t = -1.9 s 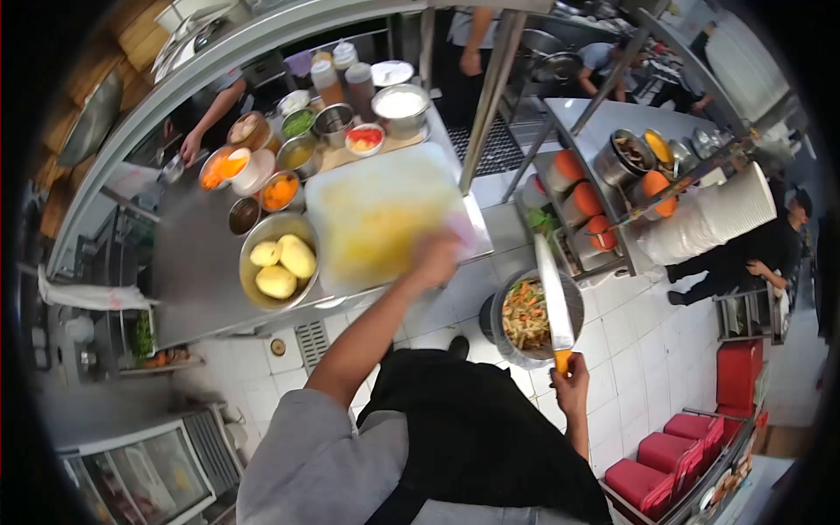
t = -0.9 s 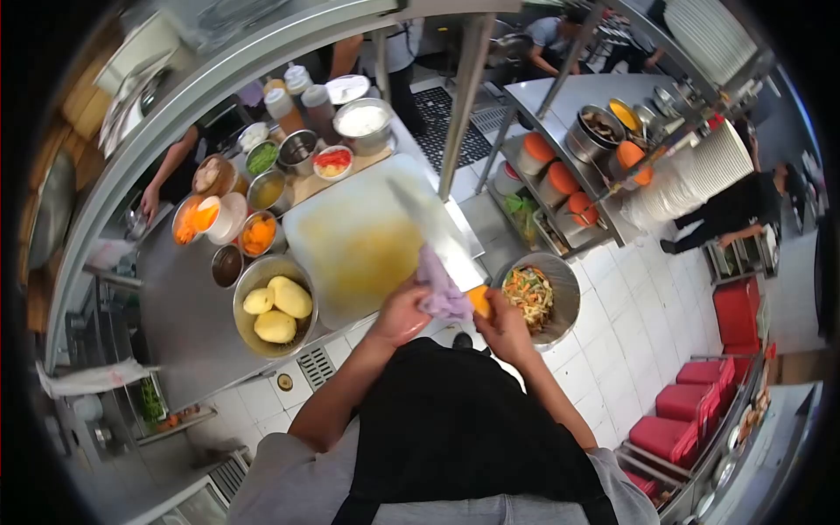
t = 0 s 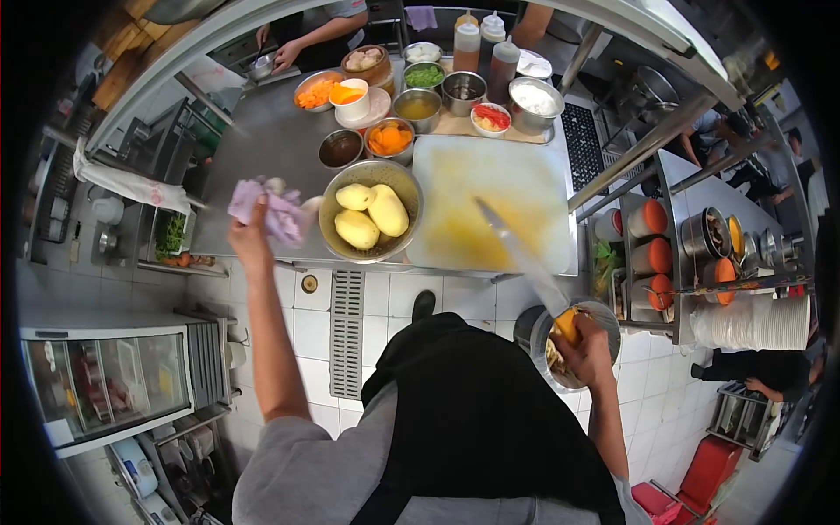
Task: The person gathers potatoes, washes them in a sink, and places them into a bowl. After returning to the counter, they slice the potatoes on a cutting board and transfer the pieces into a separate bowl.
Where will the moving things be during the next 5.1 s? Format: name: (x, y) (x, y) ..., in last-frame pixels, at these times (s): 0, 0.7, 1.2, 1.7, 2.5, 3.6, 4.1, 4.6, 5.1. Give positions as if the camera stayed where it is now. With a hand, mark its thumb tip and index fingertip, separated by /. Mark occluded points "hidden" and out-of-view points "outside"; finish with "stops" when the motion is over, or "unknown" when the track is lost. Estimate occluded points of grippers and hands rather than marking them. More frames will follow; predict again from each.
large knife with orange handle: (530, 268) (517, 254) (533, 241) (513, 238) (568, 283) (555, 279) (511, 236) (498, 220) (490, 211)
peeled potato: (354, 197) (360, 195) (486, 230) (501, 246) (499, 222) (484, 218) (489, 220) (479, 220) (475, 217)
left hand: (269, 196)/(267, 185) (358, 209)/(365, 178) (492, 243)/(484, 216) (508, 263)/(506, 237) (501, 236)/(512, 210) (483, 227)/(484, 200) (482, 240)/(490, 216) (475, 235)/(478, 210) (474, 233)/(477, 208)
right hand: (555, 337)/(565, 328) (517, 305)/(526, 294) (539, 303)/(548, 279) (522, 291)/(524, 273) (573, 325)/(564, 318) (557, 321)/(562, 327) (518, 277)/(526, 274) (510, 270)/(519, 262) (502, 261)/(511, 249)

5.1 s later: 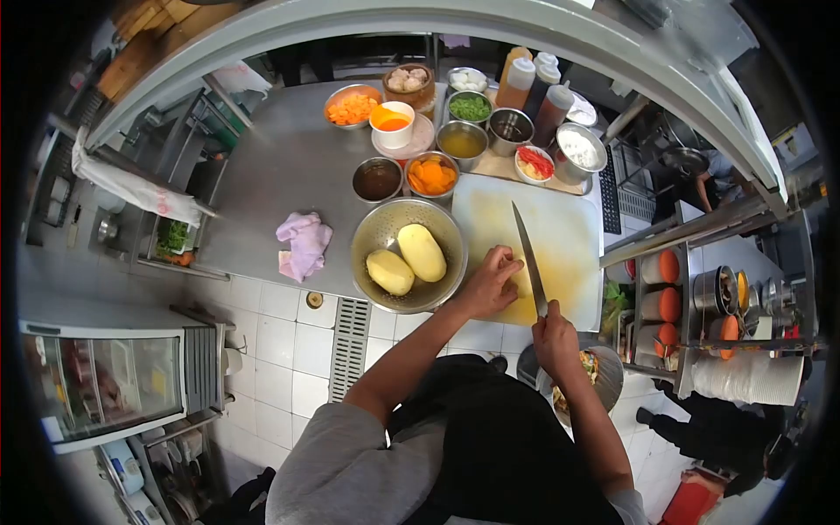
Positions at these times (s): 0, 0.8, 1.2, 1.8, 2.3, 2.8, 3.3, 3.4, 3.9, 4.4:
peeled potato: (516, 273) (520, 276) (520, 276) (522, 263) (522, 263) (506, 269) (503, 249) (507, 271) (512, 289) (513, 290)
left hand: (514, 290)/(521, 266) (516, 286)/(522, 265) (514, 287)/(521, 264) (568, 215)/(567, 191) (559, 215)/(560, 195) (510, 282)/(516, 256) (510, 260)/(511, 244) (510, 265)/(509, 251) (512, 293)/(519, 275) (510, 293)/(516, 275)
right hand: (539, 322)/(548, 310) (534, 324)/(543, 315) (529, 319)/(538, 313) (527, 310)/(534, 302) (526, 303)/(531, 299) (536, 298)/(540, 293) (551, 310)/(555, 307) (550, 317)/(555, 313) (534, 309)/(541, 304) (532, 313)/(538, 308)

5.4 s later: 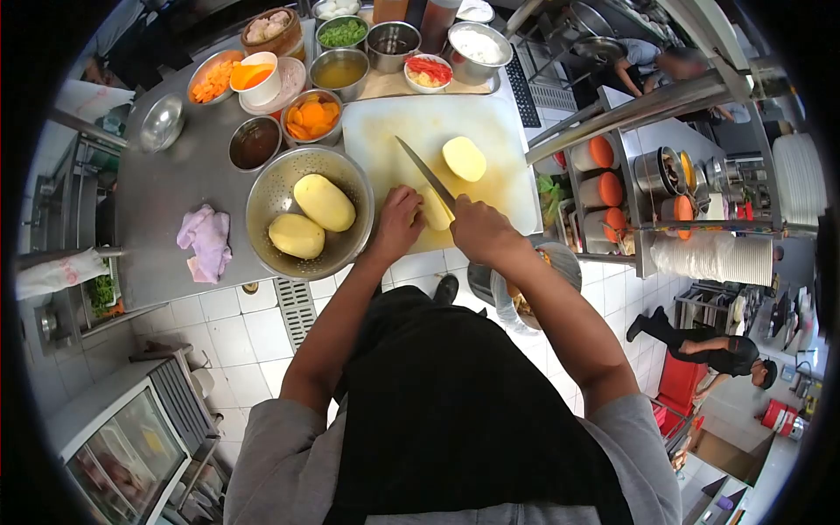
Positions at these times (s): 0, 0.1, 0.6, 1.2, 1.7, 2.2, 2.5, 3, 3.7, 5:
large knife with orange handle: (433, 181) (432, 183) (433, 186) (483, 207) (469, 210) (466, 240) (454, 214) (453, 199) (452, 188) (431, 177)
steel bowl of diced carrots: (213, 79) (213, 79) (213, 79) (213, 79) (213, 79) (215, 88) (210, 130) stops
left hand: (420, 215)/(420, 203) (419, 215)/(420, 204) (412, 218)/(420, 202) (422, 225)/(443, 198) (211, 127)/(212, 122) (209, 108)/(212, 110) (200, 158)/(204, 161) (383, 222)/(393, 188) (437, 218)/(428, 187) (423, 216)/(421, 195)
right hand: (459, 221)/(466, 218) (454, 225)/(463, 221) (455, 223)/(467, 218) (499, 250)/(507, 247) (483, 252)/(491, 249) (481, 284)/(490, 287) (476, 264)/(484, 267) (471, 242)/(479, 238) (469, 232)/(477, 225) (450, 222)/(460, 215)

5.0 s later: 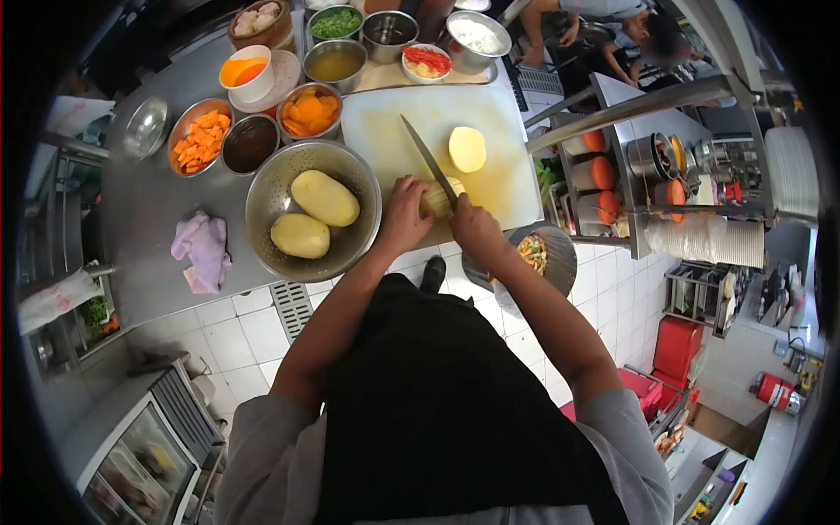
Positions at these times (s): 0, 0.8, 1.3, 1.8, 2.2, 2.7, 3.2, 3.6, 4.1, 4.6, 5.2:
large knife with orange handle: (436, 171) (428, 169) (430, 181) (506, 152) (502, 147) stops
peeled potato: (440, 197) (443, 192) (444, 193) (446, 197) (448, 197) (442, 221) (464, 283) (348, 293) (185, 237) (151, 172) (113, 132)
left hand: (430, 210)/(427, 189) (424, 210)/(423, 195) (418, 212)/(418, 198) (438, 219)/(435, 176) (432, 263)/(442, 257) (444, 241)/(464, 232) (439, 259)/(465, 245) (313, 279)/(343, 241) (165, 242)/(177, 197) (137, 182)/(149, 142) (91, 143)/(105, 123)
right hand: (457, 215)/(466, 207) (443, 222)/(455, 214) (440, 229)/(450, 223) (506, 190)/(517, 182) (486, 204)/(496, 181) (437, 237)/(434, 217) (458, 296)/(454, 285) (360, 319)/(340, 298) (388, 282)/(376, 257) (408, 274)/(407, 247) (412, 269)/(412, 241)

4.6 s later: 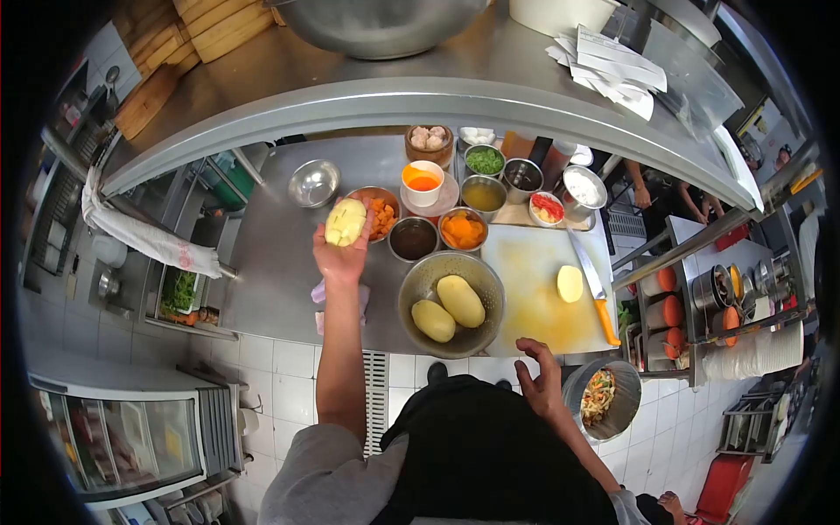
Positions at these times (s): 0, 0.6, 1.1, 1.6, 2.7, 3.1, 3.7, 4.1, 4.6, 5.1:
large knife with orange handle: (595, 285) (595, 285) (595, 285) (595, 285) (591, 312) (584, 303) (575, 300) (583, 298) (576, 300) (568, 296)
peeled potato: (345, 222) (296, 170) (318, 203) stops
peeled potato half: (570, 283) (570, 283) (570, 283) (570, 283) (566, 315) stops
small shiny steel bowl: (314, 184) (314, 184) (312, 186) (317, 201) stops
left hand: (322, 223)/(343, 198) (267, 164)/(282, 156) (294, 196)/(302, 207) (298, 220)/(295, 220) (558, 329)/(569, 307) (560, 330)/(567, 306) (567, 316)/(571, 305) stops
right hand: (520, 364)/(525, 343) (521, 363)/(527, 341) (525, 362)/(529, 342) (558, 353)/(564, 337) (593, 346)/(601, 338) (589, 333)/(596, 324) (582, 336)/(589, 332) (593, 326)/(598, 322) (584, 334)/(590, 330) (573, 337)/(579, 334)

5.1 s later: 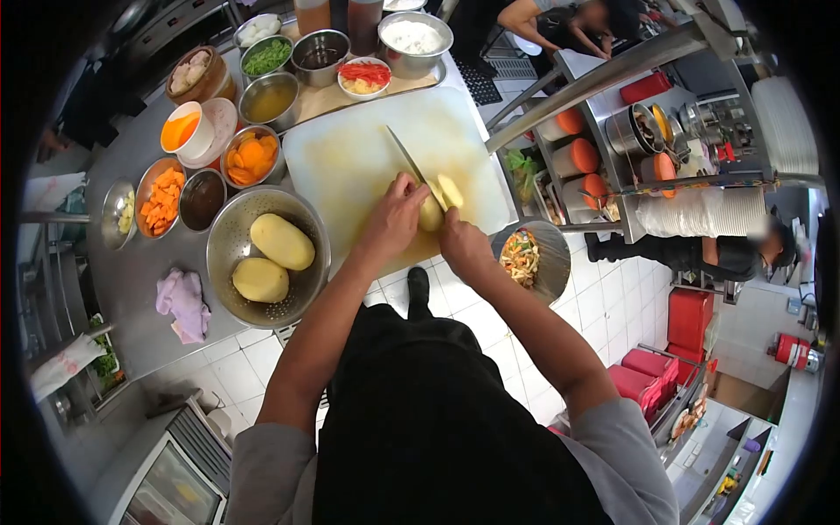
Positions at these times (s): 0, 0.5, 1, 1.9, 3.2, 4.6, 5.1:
large knife with orange handle: (423, 179) (426, 186) (425, 177) (415, 186) (532, 250) (449, 204) (439, 209)
left hand: (418, 202)/(424, 194) (417, 202)/(422, 195) (412, 202)/(417, 198) (410, 207)/(415, 202) (448, 174)/(459, 176) (421, 219)/(414, 183) (421, 218)/(416, 185)
right hand: (446, 229)/(454, 222) (449, 234)/(459, 225) (447, 230)/(457, 221) (437, 239)/(447, 230) (524, 281)/(530, 280) (463, 256)/(472, 237) (458, 264)/(462, 257)

